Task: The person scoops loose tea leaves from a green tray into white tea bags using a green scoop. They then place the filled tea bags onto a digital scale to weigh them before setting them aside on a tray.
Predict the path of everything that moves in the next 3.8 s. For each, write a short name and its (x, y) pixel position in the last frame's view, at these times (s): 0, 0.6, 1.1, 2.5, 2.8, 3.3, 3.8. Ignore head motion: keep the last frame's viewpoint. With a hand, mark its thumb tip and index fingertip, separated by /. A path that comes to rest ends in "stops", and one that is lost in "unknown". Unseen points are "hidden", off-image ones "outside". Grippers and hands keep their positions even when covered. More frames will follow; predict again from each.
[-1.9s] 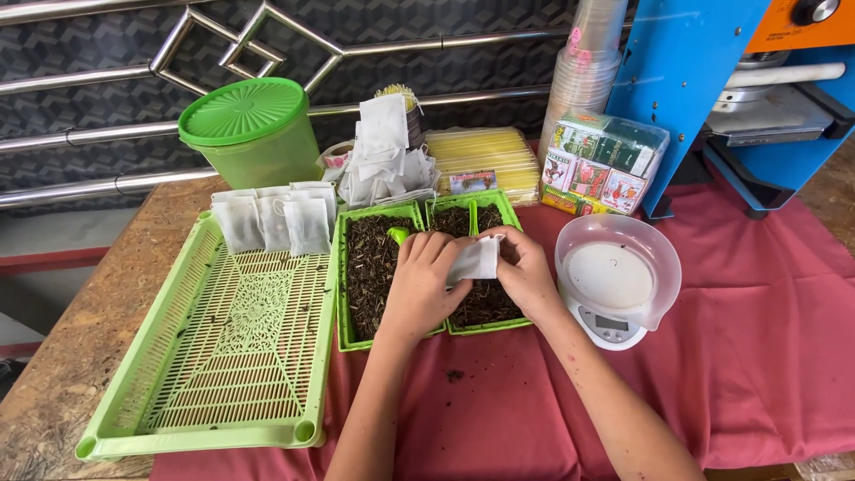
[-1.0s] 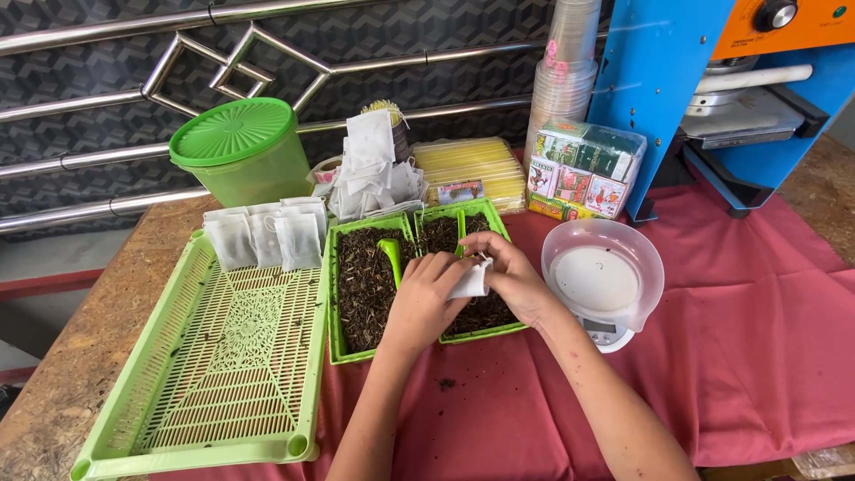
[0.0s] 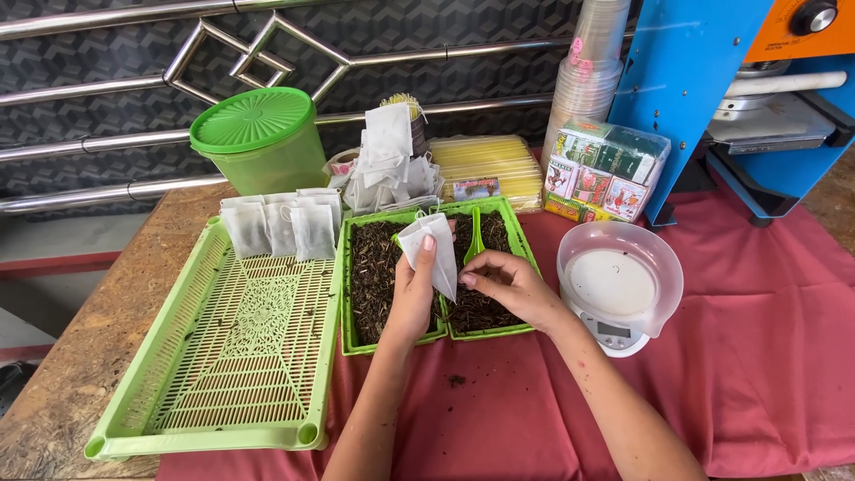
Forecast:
white tea bag: (430, 251) (431, 251) (432, 250) (434, 261) (436, 261) (430, 261) (442, 271)
green plastic scoop: (476, 243) (476, 243) (459, 250) (469, 217) (462, 231) (462, 248) (470, 250)
left hand: (430, 236)/(450, 225) (454, 257)/(423, 230) (447, 254)/(434, 237) (461, 276)/(412, 230) (463, 289)/(415, 224) (447, 275)/(416, 231) (448, 260)/(449, 235)
right hand: (466, 275)/(460, 275) (466, 244)/(474, 230) (464, 216)/(475, 208) (488, 227)/(480, 214) (481, 234)/(476, 231) (472, 240)/(489, 214) (482, 249)/(489, 222)

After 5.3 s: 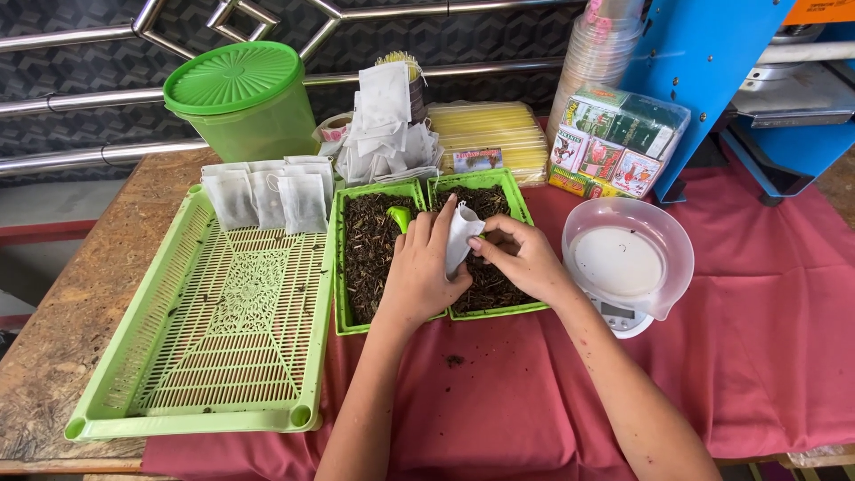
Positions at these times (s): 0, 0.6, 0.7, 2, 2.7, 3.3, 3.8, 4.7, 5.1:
white tea bag: (462, 234) (459, 225) (459, 226) (436, 224) (423, 219) (437, 225) (447, 240) (432, 234) (428, 231)
green plastic scoop: (492, 237) (481, 239) (481, 242) (490, 233) (496, 234) (494, 232) (497, 223) (457, 224) (481, 202)
left hand: (460, 273)/(452, 200) (469, 255)/(442, 199) (471, 254)/(438, 190) (437, 242)/(424, 195) (426, 235)/(410, 196) (431, 245)/(427, 201) (439, 261)/(443, 211) (445, 243)/(429, 207) (436, 242)/(420, 208)
right hand: (473, 239)/(476, 239) (471, 243)/(471, 242) (470, 246)/(469, 245) (511, 218)/(498, 224) (524, 215)/(504, 221) (536, 211)/(516, 217) (543, 203)/(522, 208) (483, 236)/(466, 226) (523, 213)/(510, 202)

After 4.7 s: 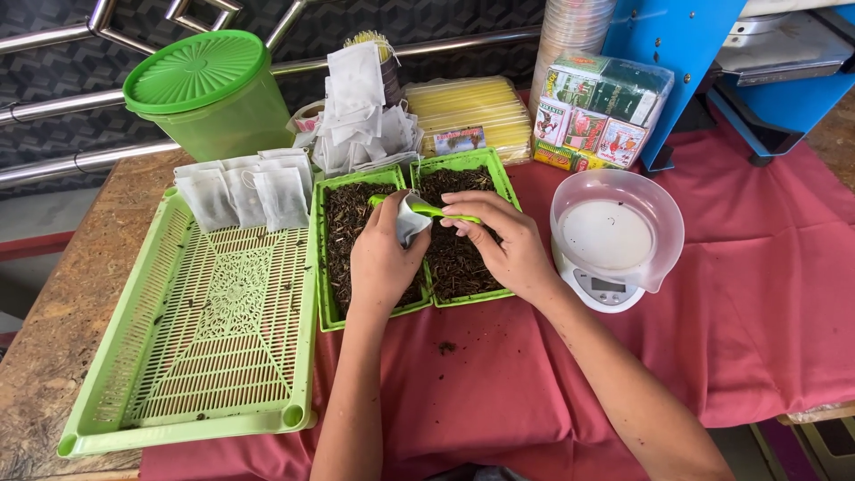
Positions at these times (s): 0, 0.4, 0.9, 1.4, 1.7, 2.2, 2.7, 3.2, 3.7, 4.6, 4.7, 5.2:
white tea bag: (412, 220) (408, 218) (405, 217) (401, 217) (403, 217) (374, 211) (412, 221) (429, 231) (431, 236) (421, 228) stops
green plastic scoop: (433, 210) (451, 185) (454, 252) (458, 234) (456, 250) (464, 195) (471, 216) (477, 219) (483, 210) (439, 224) (430, 228) (445, 204)
left hand: (426, 229)/(407, 193) (417, 228)/(398, 194) (413, 229)/(394, 195) (410, 227)/(390, 195) (412, 226)/(393, 194) (382, 219)/(367, 190) (416, 230)/(408, 190) (432, 245)/(428, 206) (438, 251)/(428, 209) (433, 242)/(417, 202) (430, 237)/(413, 204) (430, 239)/(408, 205)
right hand: (461, 219)/(442, 211) (501, 192)/(487, 182) (479, 212)/(468, 224) (476, 205)/(472, 210) (469, 210)/(464, 218) (489, 191)/(478, 180) (494, 194)/(490, 204) (516, 185)/(497, 203) (533, 174)/(509, 192) (455, 222)/(440, 212) (451, 229)/(434, 220) (484, 199)/(474, 193)

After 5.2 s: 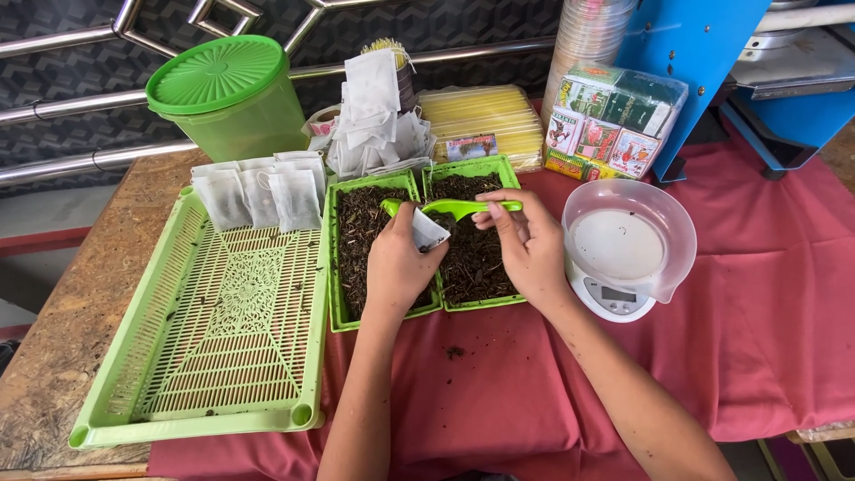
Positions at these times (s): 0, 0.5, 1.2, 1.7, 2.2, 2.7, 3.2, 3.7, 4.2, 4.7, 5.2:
white tea bag: (427, 231) (424, 229) (422, 223) (454, 231) (473, 220) (467, 215) (465, 209) (459, 201) (469, 192) (467, 200) (463, 217)
green plastic scoop: (464, 207) (488, 195) (494, 200) stops
left hand: (440, 243)/(419, 209) (433, 237)/(423, 212) (428, 219)/(430, 214) (457, 219)/(475, 202) (476, 234)/(457, 192) (455, 225)/(450, 189) (459, 230)/(455, 211) (473, 238)/(467, 228) (463, 230)/(461, 222) (455, 223)/(459, 217) (459, 228)/(455, 228)
right hand: (496, 205)/(486, 199) (534, 184)/(528, 178) (469, 228)/(459, 189) (461, 236)/(449, 221) (482, 214)/(497, 208) (490, 207)/(486, 213) (493, 205)/(485, 204) (483, 221)/(481, 214) (479, 219)/(473, 220) (469, 231)/(467, 224) (472, 229)/(467, 219)

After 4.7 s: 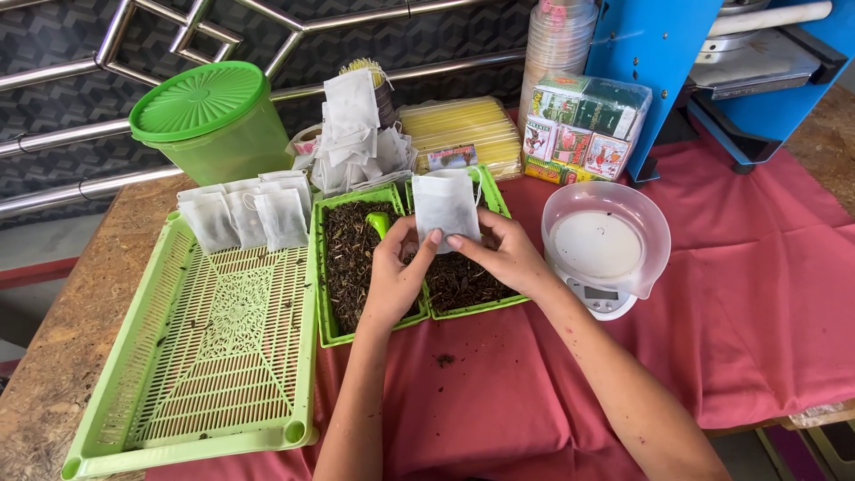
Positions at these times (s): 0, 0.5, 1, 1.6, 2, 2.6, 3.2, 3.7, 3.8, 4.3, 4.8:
white tea bag: (446, 208) (444, 225) (449, 235) (448, 234) (450, 235) (456, 239) stops
left hand: (437, 231)/(440, 225) (440, 236)/(437, 236) (449, 234)/(447, 233) (454, 239)/(447, 228) (456, 240)/(451, 233) (458, 241)/(453, 240) stops
right hand: (450, 238)/(448, 231) (453, 236)/(448, 226) (520, 300)/(513, 277) (609, 300)/(634, 261) (602, 300)/(632, 260) (681, 295)/(651, 282) (676, 280)/(646, 297) (636, 294)/(632, 319) (635, 291)/(630, 319) (657, 285)/(634, 307) (666, 283)/(637, 302)

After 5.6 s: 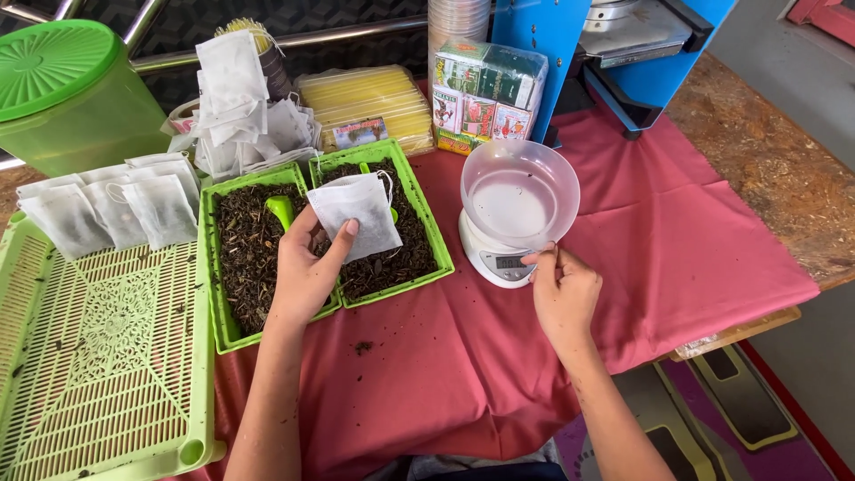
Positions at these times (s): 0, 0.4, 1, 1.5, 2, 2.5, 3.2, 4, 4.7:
left hand: (357, 221)/(355, 216) (358, 220)/(357, 218) (358, 221)/(358, 215) (358, 223)/(357, 217) (359, 224)/(358, 217) (360, 224)/(359, 218) (343, 224)/(342, 213) (344, 218)/(341, 206) (343, 218)/(343, 204)
right hand: (551, 249)/(524, 263) (543, 251)/(519, 266) (532, 256)/(515, 280) (636, 184)/(586, 219) (579, 190)/(565, 230) (572, 199)/(567, 232) (518, 283)/(547, 242) (515, 275)/(538, 237) (513, 276)/(534, 233)

